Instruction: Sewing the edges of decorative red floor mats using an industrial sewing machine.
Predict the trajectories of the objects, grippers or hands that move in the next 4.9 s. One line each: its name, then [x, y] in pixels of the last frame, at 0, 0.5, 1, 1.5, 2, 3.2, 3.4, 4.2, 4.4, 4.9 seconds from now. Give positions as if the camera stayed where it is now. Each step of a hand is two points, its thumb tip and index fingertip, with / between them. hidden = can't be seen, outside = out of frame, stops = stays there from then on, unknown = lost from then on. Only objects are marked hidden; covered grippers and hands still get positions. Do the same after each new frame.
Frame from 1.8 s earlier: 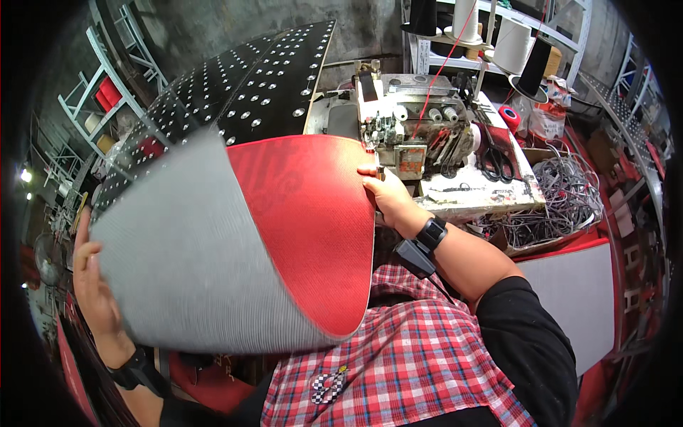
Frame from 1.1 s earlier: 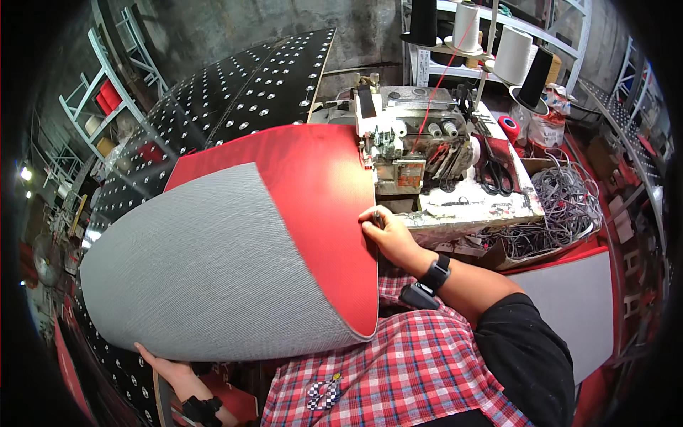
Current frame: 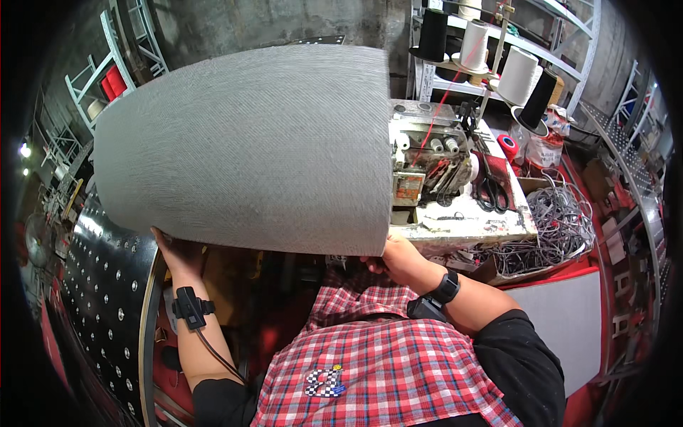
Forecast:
red floor mat with gold characters: [245, 160] [247, 209] [268, 176] [278, 144] [286, 128] [192, 240] [209, 268] [226, 270] [222, 258] [226, 215]
small dark thread snips: hidden [380, 252] [381, 254] [382, 245] [391, 237] [369, 188] [378, 194] [381, 209] [383, 224] [386, 239]
left hand: [149, 229]/[171, 210] [96, 315]/[103, 296] [145, 269]/[152, 264] [157, 219]/[163, 217] [173, 179]/[177, 192] [140, 381]/[106, 337] [153, 378]/[129, 345] [122, 357]/[120, 355] [122, 339]/[126, 331] [123, 286]/[128, 283]
right hand: [365, 236]/[358, 238] [363, 259]/[354, 245] [365, 260]/[355, 255] [367, 249]/[360, 249] [378, 238]/[374, 247] [352, 195]/[346, 185] [361, 202]/[354, 192] [367, 214]/[360, 208] [370, 226]/[362, 220] [369, 241]/[361, 236]

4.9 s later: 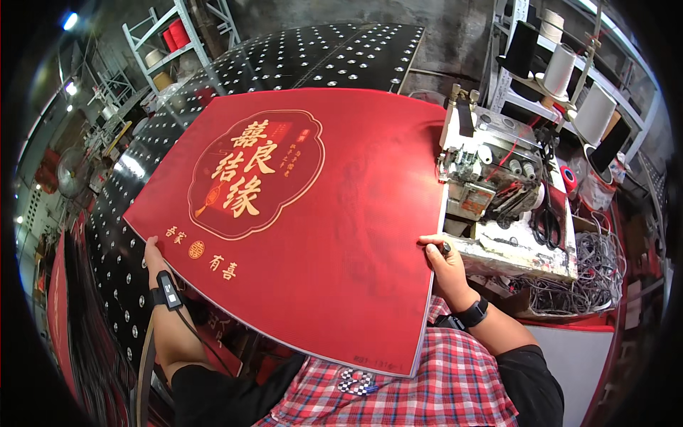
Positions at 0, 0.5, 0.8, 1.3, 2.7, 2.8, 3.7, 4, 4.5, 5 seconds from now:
red floor mat with gold characters: [283, 187] [312, 151] [321, 136] [323, 117] [282, 228] [288, 240] [290, 199] [300, 161] [322, 122] [320, 188]
small dark thread snips: [444, 249] [439, 249] [442, 247] [464, 240] [446, 212] [446, 216] [437, 253] [444, 236] [439, 248] [434, 259]
left hand: [154, 235]/[159, 233] [173, 193]/[179, 193] [187, 174]/[192, 175] [207, 147]/[201, 157] [120, 166]/[137, 159] [104, 187]/[116, 176] [143, 266]/[163, 254] [155, 233]/[176, 219] [188, 177]/[209, 162] [135, 218]/[162, 193]
right hand: [427, 247]/[420, 240] [422, 249]/[416, 243] [425, 246]/[419, 242] [451, 233]/[450, 238] [430, 213]/[428, 208] [429, 216]/[428, 210] [419, 256]/[413, 252] [428, 237]/[421, 236] [435, 228]/[428, 233] [414, 271]/[407, 254]

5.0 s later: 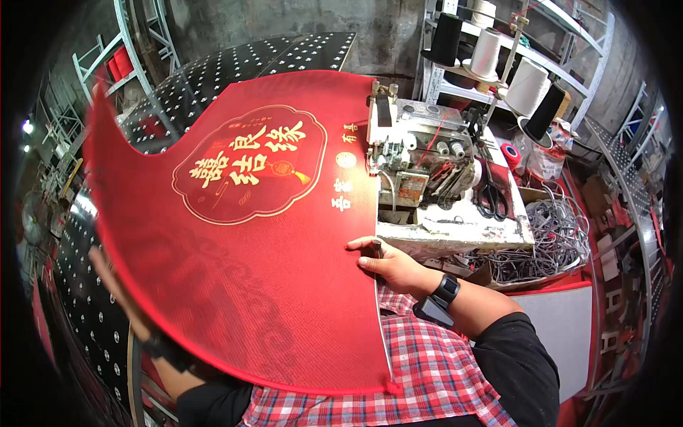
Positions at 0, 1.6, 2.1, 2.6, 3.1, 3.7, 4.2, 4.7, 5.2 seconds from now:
red floor mat with gold characters: [256, 197] [288, 110] [271, 105] [276, 94] [286, 91] [285, 90] [252, 86] [141, 267] [270, 348]
small dark thread snips: [377, 249] [419, 222] [415, 218] [373, 177] [349, 162] [348, 158] [355, 174] [350, 113] [448, 119]
left hand: [98, 250]/[119, 223] [188, 162]/[190, 167] [180, 155]/[181, 161] [326, 160]/[336, 133] [340, 151]/[351, 131] [341, 150]/[349, 141] [291, 179]/[306, 169] [266, 346]/[285, 321] [146, 316]/[148, 313]
right hand: [359, 262]/[349, 248] [401, 225]/[405, 222] [403, 222]/[407, 217] [369, 178]/[360, 184] [357, 153]/[347, 166] [353, 143]/[344, 160] [343, 175]/[348, 180] [334, 143]/[342, 140] [441, 147]/[438, 131]

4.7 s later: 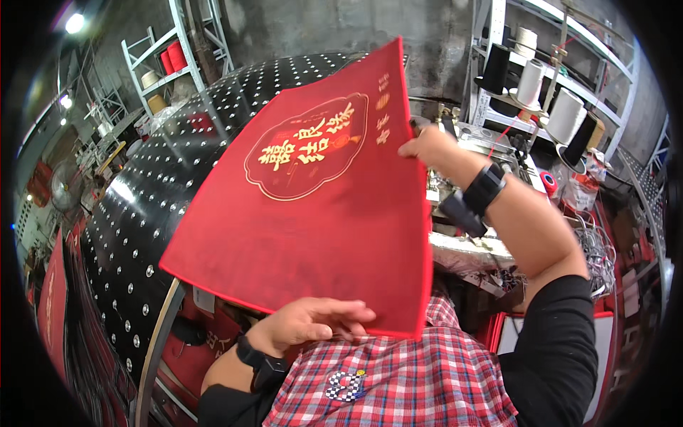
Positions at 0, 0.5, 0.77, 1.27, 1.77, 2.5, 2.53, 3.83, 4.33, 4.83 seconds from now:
red floor mat with gold characters: [309, 176] [374, 193] [525, 174] [567, 376] [558, 380] hidden hidden [559, 362] stops
red floor mat with gold characters: hidden hidden hidden hidden hidden hidden hidden [218, 246] [267, 262] [286, 254]
small dark thread snips: [417, 125] [500, 133] [625, 285] [561, 413] outside hidden hidden hidden hidden [435, 205]
left hand: [324, 322]/[344, 301] [194, 284]/[196, 282] [220, 267]/[221, 240] [532, 308]/[538, 306] [538, 316]/[543, 312] [254, 246]/[256, 241] [203, 244]/[205, 240] [371, 246]/[369, 247] [298, 348]/[304, 336] [137, 325]/[148, 316]
right hand: [402, 149]/[408, 148] [495, 155]/[492, 143] [612, 270]/[618, 258] outside outside [488, 329]/[491, 318] [484, 317]/[486, 305] [402, 218]/[393, 229] [412, 214]/[402, 214] [429, 203]/[420, 206]

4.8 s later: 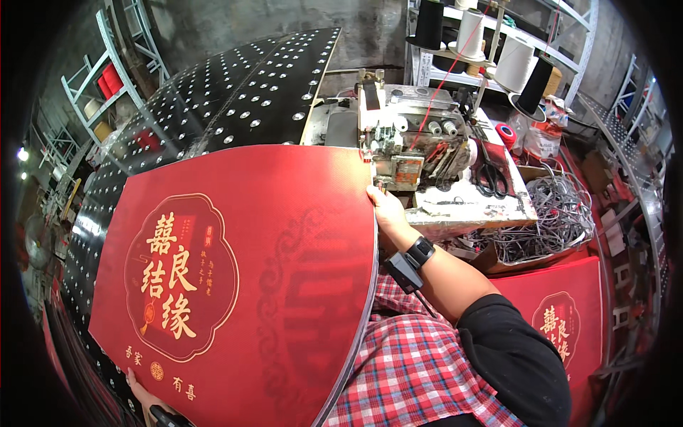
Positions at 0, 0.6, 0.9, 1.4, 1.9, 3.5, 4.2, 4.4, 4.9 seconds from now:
red floor mat with gold characters: [219, 278] [241, 217] [252, 198] [252, 164] [263, 138] [217, 236] [240, 244] [232, 231] [225, 186]
small dark thread snips: [379, 186] [379, 218] [380, 220] [382, 222] [387, 219] [374, 180] [381, 209] [374, 237] [378, 224]
left hand: [123, 371]/[130, 359] [130, 315]/[144, 309] [133, 287]/[144, 280] [135, 244]/[144, 241] [147, 202]/[152, 201] [64, 279]/[45, 226] [101, 338]/[116, 328] [109, 330]/[123, 321] [119, 287]/[135, 269]
right hand: [371, 185]/[362, 189] [367, 220]/[367, 232] [366, 222]/[365, 233] [368, 224]/[368, 237] [372, 220]/[374, 231] [357, 188]/[356, 185] [366, 220]/[363, 216] [362, 249]/[354, 246] [361, 235]/[355, 234]

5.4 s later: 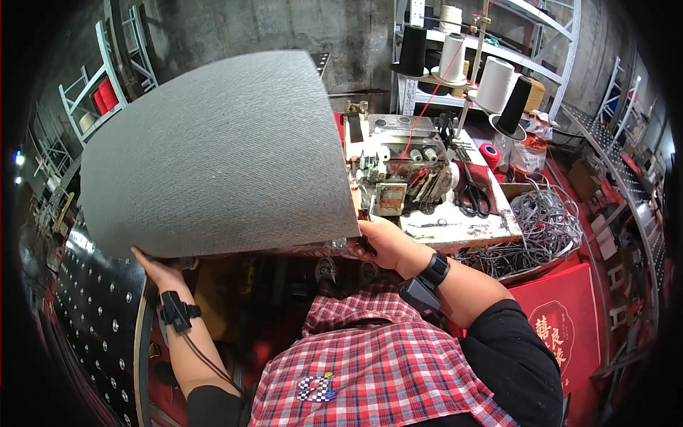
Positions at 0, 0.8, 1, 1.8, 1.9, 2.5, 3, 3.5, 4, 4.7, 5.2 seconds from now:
red floor mat with gold characters: [219, 165] [236, 215] [248, 200] [265, 157] [263, 155] [265, 135] [219, 169] [215, 268] [215, 291] [228, 241] [237, 207]
small dark thread snips: [363, 248] [363, 251] [366, 250] [375, 248] [378, 246] [379, 242] [352, 216] [361, 210] [366, 210] hidden hidden
thin gray trimmed edge strip: [372, 209] [372, 209] [372, 209] [372, 209] [372, 209] [372, 209] hidden hidden hidden [370, 229] [458, 204]
left hand: [130, 248]/[144, 234] [88, 302]/[98, 284] [117, 293]/[127, 285] [150, 221]/[156, 221] [152, 212]/[160, 215] [168, 187]/[171, 201] [120, 245]/[127, 247] [134, 347]/[101, 293] [116, 369]/[124, 371] [117, 305]/[123, 303] [126, 256]/[130, 254]
right hand: [349, 223]/[345, 226] [346, 262]/[339, 254] [348, 259]/[341, 252] [356, 254]/[353, 257] [359, 253]/[357, 256] [362, 247]/[361, 253] [339, 215]/[331, 203] [344, 216]/[341, 211] [349, 216]/[346, 212] [364, 221]/[364, 224] [520, 175]/[519, 174]

